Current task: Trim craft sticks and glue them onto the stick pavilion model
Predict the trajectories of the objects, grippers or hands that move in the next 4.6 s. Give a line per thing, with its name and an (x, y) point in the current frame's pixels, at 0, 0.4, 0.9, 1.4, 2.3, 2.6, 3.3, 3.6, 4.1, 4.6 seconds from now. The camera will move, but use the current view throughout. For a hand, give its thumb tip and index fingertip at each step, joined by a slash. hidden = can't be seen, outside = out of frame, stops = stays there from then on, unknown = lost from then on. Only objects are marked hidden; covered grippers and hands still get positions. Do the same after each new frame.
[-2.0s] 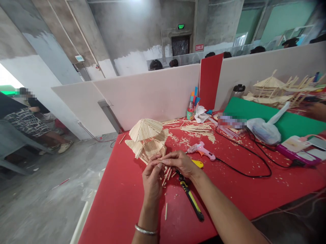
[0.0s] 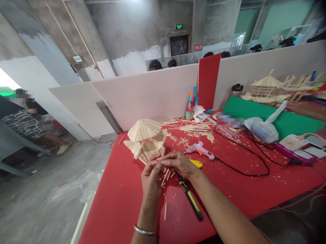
short wooden craft stick: (158, 161) (157, 162) (158, 162) (158, 159) (170, 153) (169, 153) (170, 154) (167, 156) (163, 159) (163, 160)
left hand: (160, 164)/(160, 167) (160, 162)/(159, 170) (160, 163)/(160, 169) (158, 162)/(160, 160) (169, 168)/(171, 154) (168, 168)/(170, 154) (164, 168)/(171, 155) (167, 164)/(169, 157) (164, 162)/(165, 161) (162, 164)/(163, 159)
right hand: (162, 163)/(158, 161) (161, 164)/(157, 162) (161, 163)/(156, 161) (162, 161)/(155, 159) (173, 152)/(169, 156) (172, 152)/(171, 159) (173, 153)/(171, 159) (170, 158)/(166, 160) (166, 160)/(161, 160) (164, 160)/(166, 161)

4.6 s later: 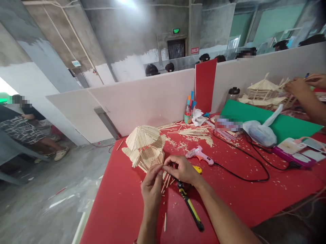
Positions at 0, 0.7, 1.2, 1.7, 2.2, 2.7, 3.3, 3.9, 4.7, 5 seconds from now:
short wooden craft stick: (162, 167) (162, 167) (162, 165) (162, 163) (162, 165) (141, 169) (146, 172) (149, 167) stops
left hand: (161, 172)/(163, 167) (162, 173)/(164, 169) (160, 175)/(163, 164) (159, 176)/(163, 164) (158, 176)/(163, 163) (146, 171)/(146, 182) (151, 170)/(144, 167) (153, 171)/(148, 167) (156, 171)/(150, 165) (157, 169)/(152, 164)
right hand: (163, 168)/(165, 169) (165, 165)/(164, 168) (165, 164)/(166, 168) (165, 165)/(164, 168) (165, 164)/(164, 168) (165, 162)/(164, 164) (162, 166)/(156, 158) (160, 171)/(155, 161) (158, 175)/(152, 165) (158, 175)/(151, 165)

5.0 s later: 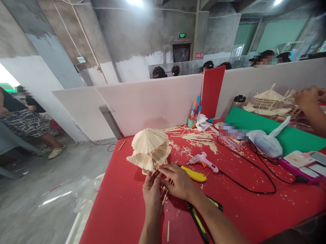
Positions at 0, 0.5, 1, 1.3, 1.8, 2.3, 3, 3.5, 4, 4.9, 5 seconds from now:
short wooden craft stick: (155, 170) (154, 171) (154, 173) (155, 175) (152, 175) (145, 178) (155, 194) (158, 190) (156, 178) (154, 173) (154, 173)
left hand: (162, 174)/(156, 167) (163, 175)/(156, 168) (162, 175)/(157, 170) (161, 176)/(157, 175) (158, 177)/(153, 173) (151, 175)/(145, 178) (154, 195)/(155, 201) (162, 193)/(159, 198) (160, 183)/(155, 180) (157, 173)/(155, 180) (157, 173)/(155, 181)
right hand: (163, 180)/(156, 169) (163, 181)/(155, 172) (163, 182)/(154, 173) (161, 185)/(152, 175) (158, 188)/(150, 176) (163, 177)/(158, 173) (171, 172)/(170, 174) (167, 179)/(165, 180) (165, 184)/(159, 183) (160, 178)/(156, 174) (160, 177)/(156, 174)

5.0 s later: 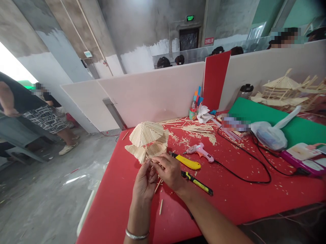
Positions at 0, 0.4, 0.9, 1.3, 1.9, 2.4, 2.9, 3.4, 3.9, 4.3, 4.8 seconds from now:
left hand: (151, 159)/(150, 166) (151, 159)/(149, 164) (151, 157)/(149, 162) (152, 156)/(149, 163) (151, 155)/(149, 159) (151, 154)/(149, 162) (151, 154)/(148, 159) (150, 155)/(149, 159) (151, 155)/(148, 163) (149, 159)/(149, 168) (151, 171)/(151, 174)
right hand: (153, 163)/(151, 160) (153, 163)/(151, 161) (153, 161)/(151, 160) (153, 162)/(150, 161) (152, 161)/(149, 160) (152, 160)/(150, 158) (152, 160)/(150, 157) (152, 160)/(151, 157) (153, 160)/(149, 159) (152, 166)/(148, 164) (153, 169)/(152, 172)

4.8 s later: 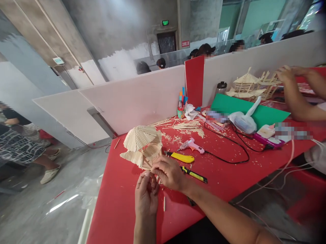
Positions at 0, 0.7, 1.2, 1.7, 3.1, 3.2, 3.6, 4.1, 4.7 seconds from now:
short wooden craft stick: (148, 165) (165, 160) (166, 154) (166, 155) (160, 169) (159, 171) (155, 177) (155, 181) (155, 183)
yellow and black snips: (187, 178) (187, 178) (187, 178) (187, 178) (190, 178) (187, 185) (180, 188) (175, 188) (174, 191)
left hand: (151, 172)/(151, 175) (165, 165)/(163, 166) (166, 159)/(165, 163) (166, 160)/(165, 164) (162, 176)/(160, 174) (160, 178)/(158, 175) (157, 182)/(157, 180) (158, 183)/(159, 187) (156, 185)/(159, 191)
right hand: (153, 170)/(152, 173) (202, 123)/(197, 116) (214, 114)/(214, 107) (213, 114)/(213, 107) (205, 176)/(187, 187) (201, 196)/(183, 197) (191, 216)/(175, 189) (190, 209)/(175, 178) (186, 211)/(173, 181)

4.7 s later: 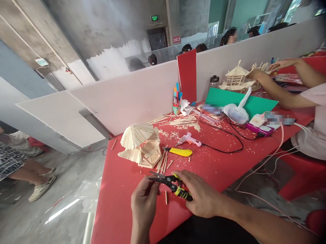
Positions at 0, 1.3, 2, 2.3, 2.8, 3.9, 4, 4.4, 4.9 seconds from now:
short wooden craft stick: (155, 179) (161, 182) (162, 182) (163, 183) (164, 184) (161, 174) stops
yellow and black snips: (175, 184) (178, 187) (179, 188) (180, 188) (182, 188) (185, 179) (185, 177) (180, 181) (180, 180)
left hand: (157, 181)/(159, 185) (163, 181)/(165, 187) (164, 182)/(168, 186) (165, 182)/(168, 187) (166, 184)/(169, 189) (163, 177)/(164, 184) (163, 177)/(164, 182) stops
right hand: (187, 202)/(173, 175) (190, 203)/(176, 179) (189, 202)/(177, 180) (190, 202)/(178, 182) (191, 202)/(178, 181) (194, 191)/(183, 177) (194, 190)/(182, 174) (192, 192)/(179, 173) (191, 191)/(182, 178)

